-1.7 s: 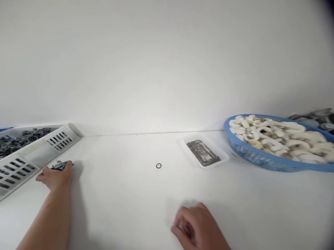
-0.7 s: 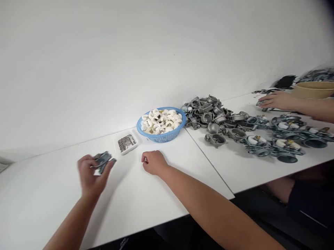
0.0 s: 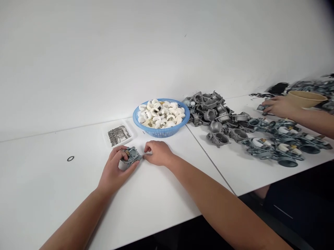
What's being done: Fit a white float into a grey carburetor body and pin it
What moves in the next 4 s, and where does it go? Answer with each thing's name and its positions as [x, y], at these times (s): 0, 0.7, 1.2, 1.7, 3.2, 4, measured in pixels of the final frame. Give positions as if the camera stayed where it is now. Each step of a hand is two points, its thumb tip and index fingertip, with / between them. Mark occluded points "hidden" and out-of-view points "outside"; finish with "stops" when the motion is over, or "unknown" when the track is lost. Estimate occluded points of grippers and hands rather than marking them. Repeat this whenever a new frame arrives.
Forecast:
left hand: [136, 162]/[126, 162] [134, 166]/[127, 146] [128, 166]/[129, 147] [128, 161]/[128, 145] [138, 166]/[134, 152] [138, 166]/[133, 153]
right hand: [144, 157]/[146, 153] [132, 167]/[133, 147] [129, 167]/[142, 149] [136, 159]/[147, 154] [156, 129]/[159, 126] [163, 126]/[162, 126]

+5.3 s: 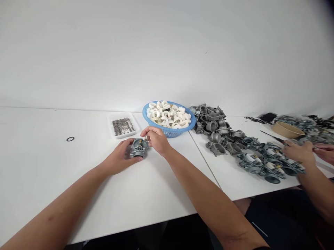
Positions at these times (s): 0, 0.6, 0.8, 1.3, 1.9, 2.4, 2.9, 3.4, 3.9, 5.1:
white plastic float: [148, 138] [144, 133] [144, 137] [145, 138] [147, 136] [138, 141] [137, 144] stops
right hand: [148, 134]/[143, 136] [145, 127]/[143, 125] [143, 131]/[141, 127] [144, 137]/[137, 130] [148, 143]/[146, 139] [145, 144]/[143, 145] [141, 151]/[136, 136] [141, 149]/[133, 138] [141, 154]/[139, 142] [140, 155]/[137, 140]

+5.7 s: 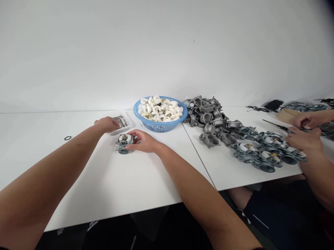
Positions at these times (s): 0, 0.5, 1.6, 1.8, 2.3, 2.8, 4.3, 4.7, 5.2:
thin metal pin: hidden hidden hidden [119, 118] [127, 132] [135, 126] [131, 136] stops
left hand: [119, 129]/[118, 128] [117, 127]/[116, 124] [117, 111]/[111, 111] [119, 117]/[111, 118] [130, 129]/[122, 131] [125, 145]/[130, 134] [130, 138]/[129, 130] stops
right hand: [125, 148]/[126, 136] [124, 150]/[125, 136] [128, 136]/[132, 132] [129, 131]/[138, 134] [126, 133]/[128, 135] [138, 126]/[137, 133] [135, 139]/[136, 141] [134, 139]/[136, 141] [133, 137]/[134, 139]

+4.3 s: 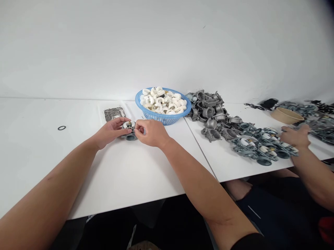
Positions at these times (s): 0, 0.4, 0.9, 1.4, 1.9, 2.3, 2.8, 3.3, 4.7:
right hand: [138, 131]/[139, 133] [138, 131]/[139, 133] [136, 129]/[137, 131] [136, 129]/[136, 131] [133, 128]/[133, 129] [133, 129]/[136, 130] [133, 129]/[135, 129] stops

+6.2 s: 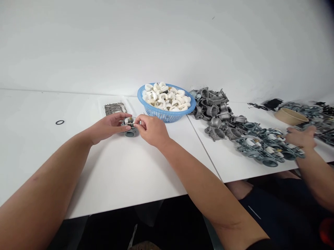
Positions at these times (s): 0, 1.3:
right hand: [136, 125]/[137, 127] [132, 132]/[136, 118]

